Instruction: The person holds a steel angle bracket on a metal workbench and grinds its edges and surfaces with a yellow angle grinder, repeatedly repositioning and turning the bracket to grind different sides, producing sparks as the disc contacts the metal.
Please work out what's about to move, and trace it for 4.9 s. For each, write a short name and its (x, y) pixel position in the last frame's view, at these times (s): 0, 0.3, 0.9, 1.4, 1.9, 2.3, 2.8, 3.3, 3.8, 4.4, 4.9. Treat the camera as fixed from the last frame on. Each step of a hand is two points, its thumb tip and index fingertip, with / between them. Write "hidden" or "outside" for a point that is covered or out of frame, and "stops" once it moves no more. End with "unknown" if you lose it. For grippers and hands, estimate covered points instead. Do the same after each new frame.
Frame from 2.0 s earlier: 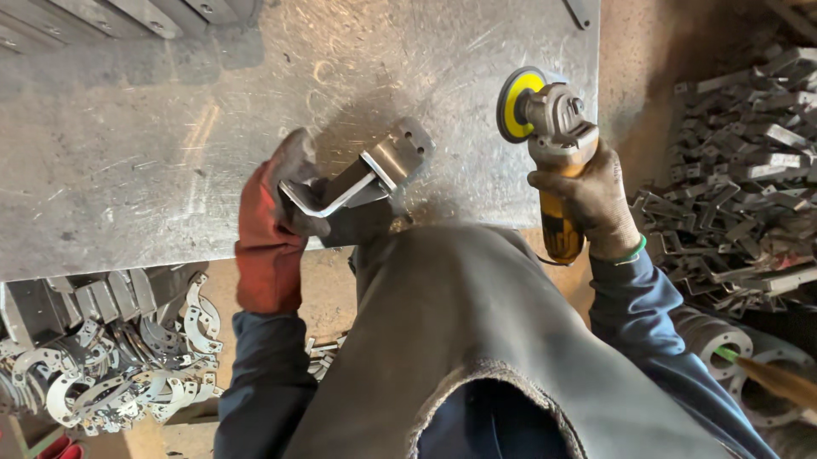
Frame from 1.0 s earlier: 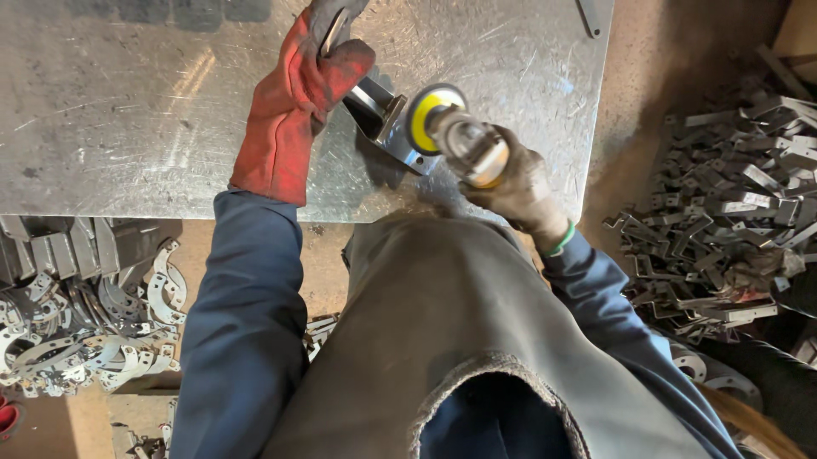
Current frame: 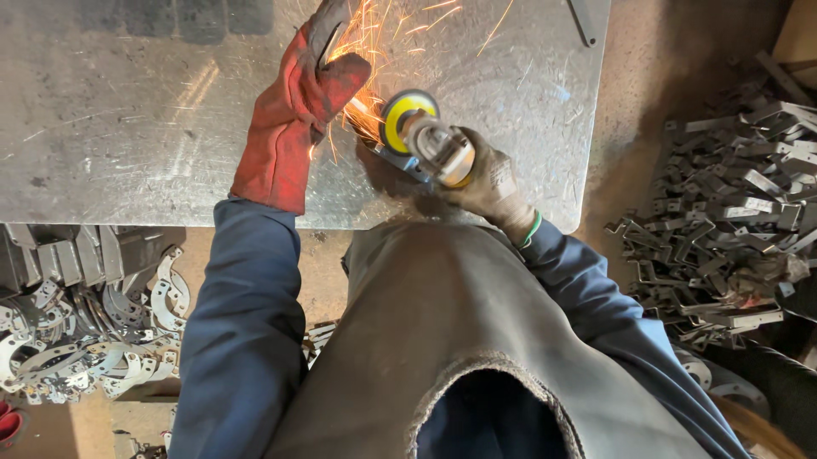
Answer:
steel angle bracket: (370, 121) (382, 127) (333, 132) (334, 142) (365, 153) (362, 151) (363, 154) (369, 154) (366, 151) (390, 110) (403, 123)
yellow angle grinder: (442, 150) (467, 123) (436, 156) (424, 125) (456, 149) (436, 159) (442, 133) (525, 132) (501, 143) (568, 156) (571, 157)
left hand: (340, 46)/outside (341, 43)/outside (310, 115)/(288, 55) (241, 113)/(269, 68) (349, 203)/(346, 193) (353, 204)/(352, 197) (359, 202)/(361, 201) (363, 189)/(356, 190) (362, 203)/(363, 204) (390, 153)/(348, 115) outside
right hand: (427, 180)/(454, 113) (434, 146)/(447, 96) (426, 197)/(439, 113) (406, 159)/(414, 94) (448, 193)/(452, 132) (442, 190)/(446, 135) (449, 159)/(464, 106) (494, 158)/(529, 116) (476, 153)/(483, 127) (538, 173)/(558, 146) (540, 176)/(562, 141)

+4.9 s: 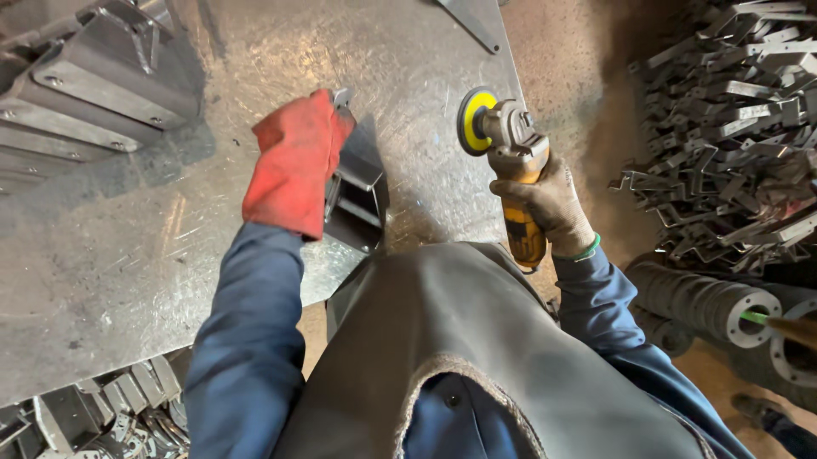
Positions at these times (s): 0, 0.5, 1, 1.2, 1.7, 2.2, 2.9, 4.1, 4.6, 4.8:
steel angle bracket: (355, 185) (344, 192) (338, 194) (339, 199) (341, 153) (316, 166) (313, 193) (329, 183) (323, 182) (321, 187)
yellow angle grinder: (517, 159) (417, 139) (405, 117) (408, 129) (510, 123) (438, 143) (356, 140) (384, 125) (378, 150) (372, 155)
left hand: (324, 61)/(327, 66) (331, 157)/(320, 125) (328, 165)/(312, 124) (320, 178)/(306, 141) (314, 143)/(296, 111) (315, 214)/(282, 187) (331, 225)/(293, 202) (352, 232)/(309, 204) (357, 231)/(311, 201) (359, 230)/(312, 200)
right hand: (495, 187)/(504, 147) (412, 183)/(415, 116) (396, 154)/(390, 110) (396, 162)/(389, 124) (492, 158)/(498, 118) (435, 194)/(431, 127) (371, 187)/(352, 123) (405, 168)/(404, 103) (396, 192)/(394, 129) (390, 195)/(393, 131)

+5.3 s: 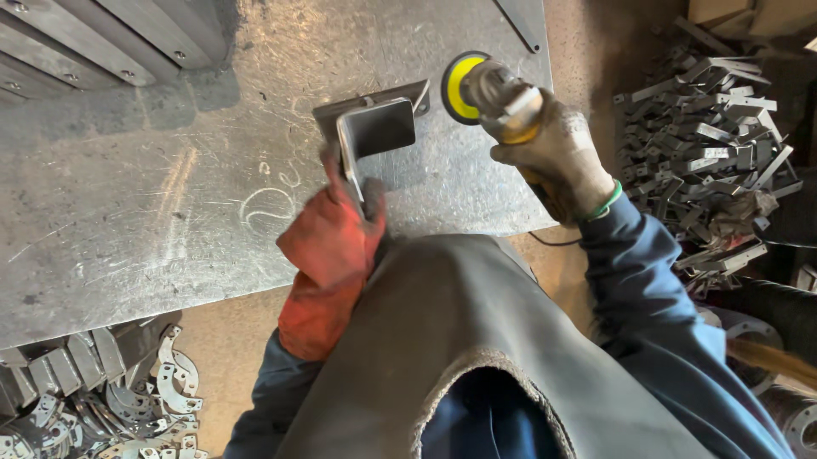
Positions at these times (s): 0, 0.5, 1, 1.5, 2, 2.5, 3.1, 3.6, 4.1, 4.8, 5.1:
steel angle bracket: (373, 130) (380, 82) (370, 116) (363, 121) (370, 98) (373, 111) (376, 89) (380, 88) (386, 87) (365, 107) (358, 105)
yellow angle grinder: (513, 112) (525, 108) (415, 74) (377, 83) (439, 70) (375, 62) (460, 81) (487, 125) (526, 127) (426, 172) (403, 170)
left hand: (373, 187)/(323, 147) (333, 98)/(344, 52) (305, 158)/(306, 75) (297, 84)/(328, 79) (292, 90)/(325, 76) (294, 121)/(312, 58) (297, 129)/(320, 69) (301, 100)/(321, 57) (292, 81)/(318, 76) (316, 114)/(327, 102) (313, 120)/(320, 103)
right hand: (488, 148)/(497, 100) (499, 147)/(513, 90) (417, 122)/(427, 62) (388, 128)/(393, 70) (443, 117)/(460, 61) (382, 106)/(388, 44) (463, 130)/(473, 79) (477, 162)/(478, 114) (506, 162)/(515, 115) (435, 205)/(441, 165) (408, 198)/(418, 158)

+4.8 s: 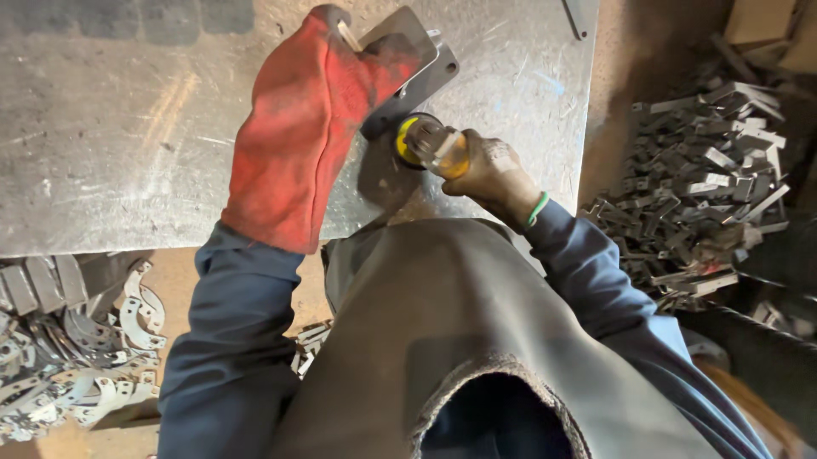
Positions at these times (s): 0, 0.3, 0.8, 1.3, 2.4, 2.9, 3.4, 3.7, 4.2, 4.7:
yellow angle grinder: (442, 149) (418, 143) (421, 143) (404, 137) (475, 115) (505, 91) (492, 101) (499, 86) (486, 72) (521, 112)
left hand: (352, 64)/(362, 52) (346, 70)/(353, 52) (323, 97)/(324, 76) (321, 104)/(317, 75) (354, 106)/(334, 67) (375, 86)/(348, 42) (389, 73)/(357, 20) (391, 76)/(358, 21) (372, 89)/(336, 33) (371, 65)/(323, 6)
right hand: (445, 186)/(458, 145) (418, 174)/(435, 133) (420, 178)/(435, 140) (403, 179)/(415, 128) (456, 147)/(480, 105) (481, 127)/(491, 87) (476, 138)/(496, 95) (474, 123)/(487, 80) (464, 110)/(489, 59) (504, 148)/(512, 111)

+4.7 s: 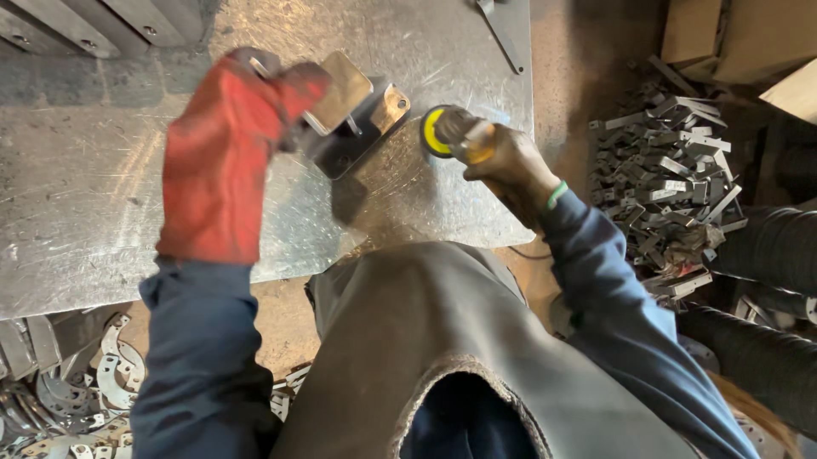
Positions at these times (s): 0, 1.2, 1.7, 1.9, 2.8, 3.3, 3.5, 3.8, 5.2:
steel angle bracket: (349, 112) (340, 110) (349, 140) (350, 142) (349, 144) (349, 142) (350, 141) (351, 141) (347, 148)
yellow angle grinder: (472, 140) (546, 157) (465, 151) (442, 155) (426, 155) (431, 150) (441, 156) (466, 159) (418, 217)
left hand: (311, 116)/(269, 67) (397, 180)/(376, 118) (357, 191)/(281, 154) (353, 172)/(286, 142) (355, 166)/(290, 131) (357, 165)/(283, 131) (359, 163)/(287, 129) (354, 168)/(292, 134) (315, 238)/(312, 200)
right hand: (460, 174)/(464, 140) (524, 189)/(537, 151) (465, 182)/(473, 130) (448, 177)/(451, 124) (437, 181)/(435, 138) (436, 171)/(435, 123) (446, 174)/(447, 130) (469, 185)/(473, 137) (421, 254)/(407, 205)

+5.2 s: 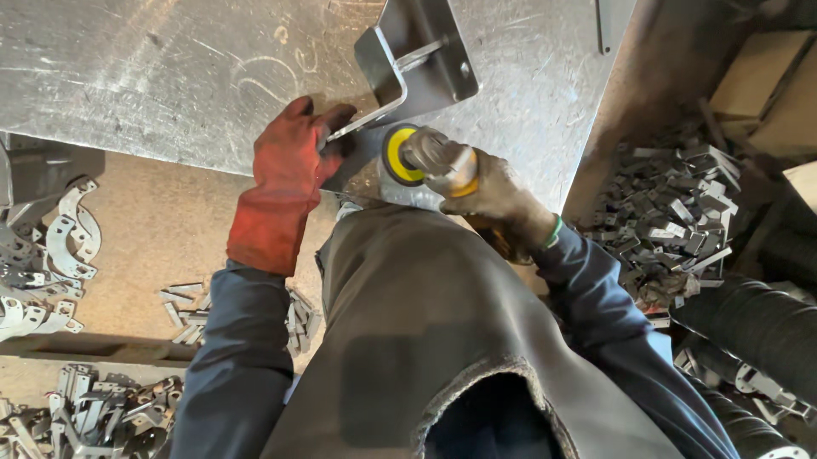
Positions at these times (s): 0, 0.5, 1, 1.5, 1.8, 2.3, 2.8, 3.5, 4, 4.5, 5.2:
steel angle bracket: (406, 66) (407, 68) (407, 68) (407, 70) (409, 66) (410, 57) (421, 40) (400, 64) (403, 42) outside hidden
yellow angle grinder: (449, 168) (435, 159) (469, 143) (460, 154) (434, 166) (521, 181) (584, 208) (579, 193) (582, 187) (621, 195) (626, 213)
left hand: (339, 154)/(349, 111) (336, 154)/(352, 117) (335, 156)/(351, 117) (340, 151)/(352, 112) (333, 148)/(350, 108) (342, 117)/(344, 73) (444, 85)/outside (326, 50)/(381, 33) (370, 36)/outside outside outside
right hand: (441, 207)/(441, 153) (427, 199)/(437, 138) (450, 174)/(451, 129) (433, 178)/(438, 122) (412, 201)/(415, 123) (497, 209)/(511, 169) (558, 222)/(570, 199) (551, 209)/(566, 184) (553, 203)/(570, 178) (593, 207)/(610, 183) (600, 222)/(616, 200)

